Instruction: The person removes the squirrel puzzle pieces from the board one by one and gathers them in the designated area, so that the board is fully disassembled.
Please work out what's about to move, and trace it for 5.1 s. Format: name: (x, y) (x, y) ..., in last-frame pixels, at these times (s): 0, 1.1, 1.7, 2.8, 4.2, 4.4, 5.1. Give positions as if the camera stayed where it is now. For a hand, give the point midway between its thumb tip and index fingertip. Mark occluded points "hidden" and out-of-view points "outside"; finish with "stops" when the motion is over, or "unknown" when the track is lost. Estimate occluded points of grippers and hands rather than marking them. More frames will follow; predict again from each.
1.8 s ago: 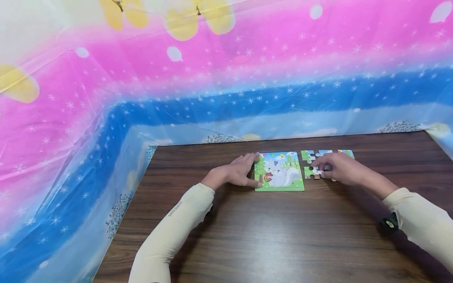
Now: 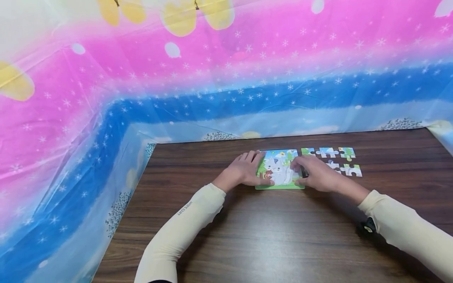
green and white puzzle corner piece: (297, 178) (313, 179) (356, 189) hidden (359, 190) stops
right hand: (285, 174) (306, 176) (345, 186) (299, 174) (274, 178) stops

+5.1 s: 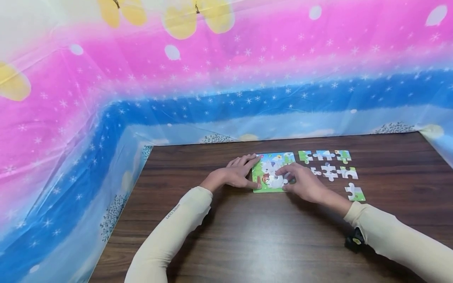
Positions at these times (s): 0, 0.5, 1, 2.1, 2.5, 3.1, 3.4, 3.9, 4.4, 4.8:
mostly white puzzle edge piece: (277, 182) (277, 180) (309, 183) (333, 193) (334, 192) stops
right hand: (273, 179) (276, 176) (306, 179) (327, 187) (303, 183) (259, 182) stops

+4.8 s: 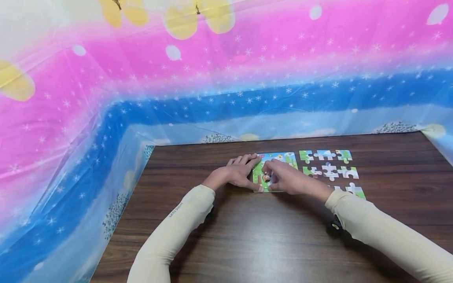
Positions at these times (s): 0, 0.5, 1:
green puzzle corner piece with acorn: (266, 180) (275, 177) (304, 187)
right hand: (260, 179) (266, 177) (296, 185)

